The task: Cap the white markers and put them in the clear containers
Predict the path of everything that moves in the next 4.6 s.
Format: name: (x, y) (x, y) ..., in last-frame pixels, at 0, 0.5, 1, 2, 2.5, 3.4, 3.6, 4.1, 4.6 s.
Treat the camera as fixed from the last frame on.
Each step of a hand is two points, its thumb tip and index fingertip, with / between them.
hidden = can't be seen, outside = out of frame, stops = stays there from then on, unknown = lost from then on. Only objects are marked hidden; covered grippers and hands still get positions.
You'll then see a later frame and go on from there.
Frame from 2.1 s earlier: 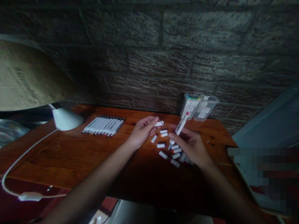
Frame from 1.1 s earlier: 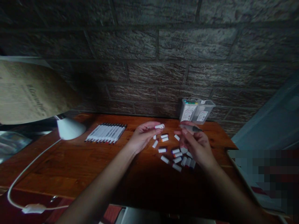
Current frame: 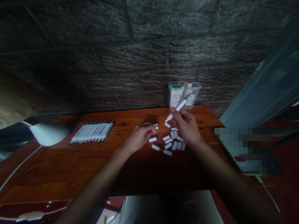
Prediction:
white dual-tip marker with red nibs: (177, 110) (177, 110) (177, 111) (174, 120) (172, 124) (171, 128) (172, 127) (163, 132) (172, 126)
white marker cap with pink end: (145, 135) (145, 135) (150, 135) (147, 122) (148, 126) (139, 124) (141, 125) (144, 128) (142, 127)
left hand: (153, 132)/(158, 133) (151, 128)/(147, 128) (152, 135)/(149, 139) (147, 118)/(147, 120) (148, 118)/(149, 125) (141, 112)/(140, 124) (141, 113)/(140, 124) (146, 116)/(144, 129) (141, 112)/(141, 125)
right hand: (172, 109)/(174, 119) (172, 109)/(173, 118) (173, 108)/(172, 116) (162, 123)/(160, 121) (158, 127)/(160, 124) (159, 127)/(161, 132) (158, 126)/(158, 125) (152, 136)/(149, 130) (159, 128)/(161, 134)

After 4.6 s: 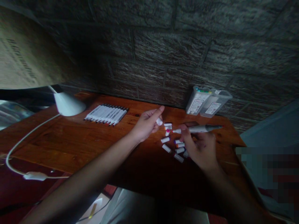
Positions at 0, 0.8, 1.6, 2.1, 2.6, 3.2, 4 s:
white dual-tip marker with red nibs: (196, 129) (198, 122) (196, 121) (197, 127) (200, 125) (205, 121) (196, 118)
white marker cap with pink end: (159, 122) (160, 117) (165, 117) (165, 119) (164, 117) (164, 114) (170, 115)
left hand: (164, 106)/(159, 120) (165, 107)/(162, 116) (168, 111)/(163, 118) (169, 111)/(161, 121) (166, 110)/(160, 120) (165, 110)/(162, 114) (172, 120)/(169, 113)
right hand: (181, 128)/(180, 135) (192, 120)/(191, 119) (191, 118)/(187, 118) (186, 124)/(184, 120) (187, 123)/(187, 123) (195, 117)/(194, 118) (193, 116)/(189, 123)

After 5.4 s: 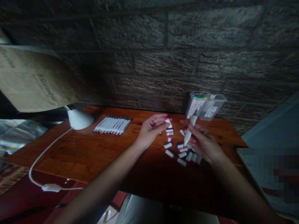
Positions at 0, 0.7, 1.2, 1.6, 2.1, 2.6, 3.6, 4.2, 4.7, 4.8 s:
white dual-tip marker with red nibs: (190, 129) (177, 133) (176, 135) (182, 130) (203, 117) (187, 127) (177, 133) (180, 132) stops
left hand: (170, 126)/(168, 116) (171, 128)/(169, 120) (170, 126)/(168, 119) (170, 126)/(168, 119) (171, 125)/(169, 119) (173, 128)/(170, 121) stops
right hand: (187, 126)/(182, 122) (174, 136)/(175, 130) (173, 137)/(172, 132) (180, 131)/(183, 123) (200, 120)/(195, 115) (180, 134)/(183, 138) (173, 140)/(170, 135) (174, 139)/(171, 134) (177, 136)/(172, 134) (177, 136)/(172, 134)

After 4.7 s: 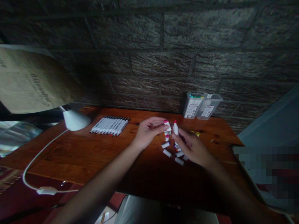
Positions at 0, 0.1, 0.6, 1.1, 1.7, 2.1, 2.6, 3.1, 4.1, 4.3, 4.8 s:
white dual-tip marker with red nibs: (176, 131) (176, 131) (175, 130) (194, 130) (190, 136) (202, 130) (195, 128) (195, 131) (189, 133) (188, 133) (192, 133)
white marker cap with pink end: (167, 126) (167, 127) (168, 126) (164, 123) (165, 127) (163, 126) (164, 127) (162, 122) (164, 125) stops
left hand: (168, 129)/(166, 121) (169, 130)/(166, 122) (169, 130)/(167, 122) (163, 121)/(162, 120) (166, 123)/(165, 124) (164, 121)/(164, 124) (164, 123)/(164, 123) (161, 120)/(163, 118) (162, 125)/(165, 115) stops
right hand: (174, 137)/(169, 134) (174, 137)/(169, 134) (172, 137)/(172, 132) (187, 128)/(184, 127) (178, 136)/(176, 131) (188, 130)/(187, 132) (186, 129)/(185, 125) (198, 121)/(193, 120) (177, 132)/(176, 127) (177, 131)/(175, 128) (179, 131)/(178, 129)

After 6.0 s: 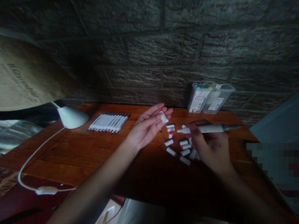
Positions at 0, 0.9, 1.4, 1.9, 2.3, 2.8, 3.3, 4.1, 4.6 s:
white dual-tip marker with red nibs: (208, 129) (212, 119) (208, 120) (209, 124) (209, 123) (211, 123) (207, 126) (217, 116) (187, 127)
white marker cap with pink end: (164, 118) (170, 122) (176, 127) (173, 126) (171, 122) (164, 118) (167, 121) (169, 121) (166, 119)
left hand: (162, 116)/(162, 104) (175, 128)/(170, 118) (178, 133)/(176, 125) (177, 132)/(174, 122) (176, 128)/(171, 119) (164, 113)/(162, 111) (166, 116)/(163, 113) (169, 119)/(166, 115) (166, 116)/(164, 112)
right hand: (190, 126)/(188, 130) (204, 112)/(202, 123) (197, 119)/(192, 122) (201, 122)/(197, 120) (203, 123)/(198, 119) (206, 120)/(198, 121) (198, 123)/(194, 123) (212, 110)/(205, 115) (187, 130)/(183, 123)

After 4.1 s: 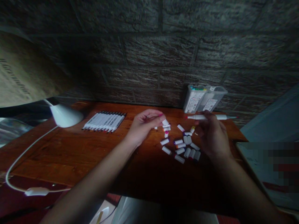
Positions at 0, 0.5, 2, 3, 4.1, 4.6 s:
white dual-tip marker with red nibs: (209, 117) (182, 127) (192, 129) (192, 132) (198, 129) (197, 132)
white marker cap with pink end: (164, 121) (162, 119) (171, 126) stops
left hand: (165, 119)/(162, 115) (161, 116)/(160, 113) (169, 123)/(167, 118) (168, 124)/(166, 117) (171, 132)/(167, 124) (170, 132)/(170, 124)
right hand: (205, 111)/(198, 115) (182, 130)/(178, 123) (175, 137)/(187, 122) (175, 139)/(187, 126) (177, 135)/(193, 124) (178, 136)/(192, 125)

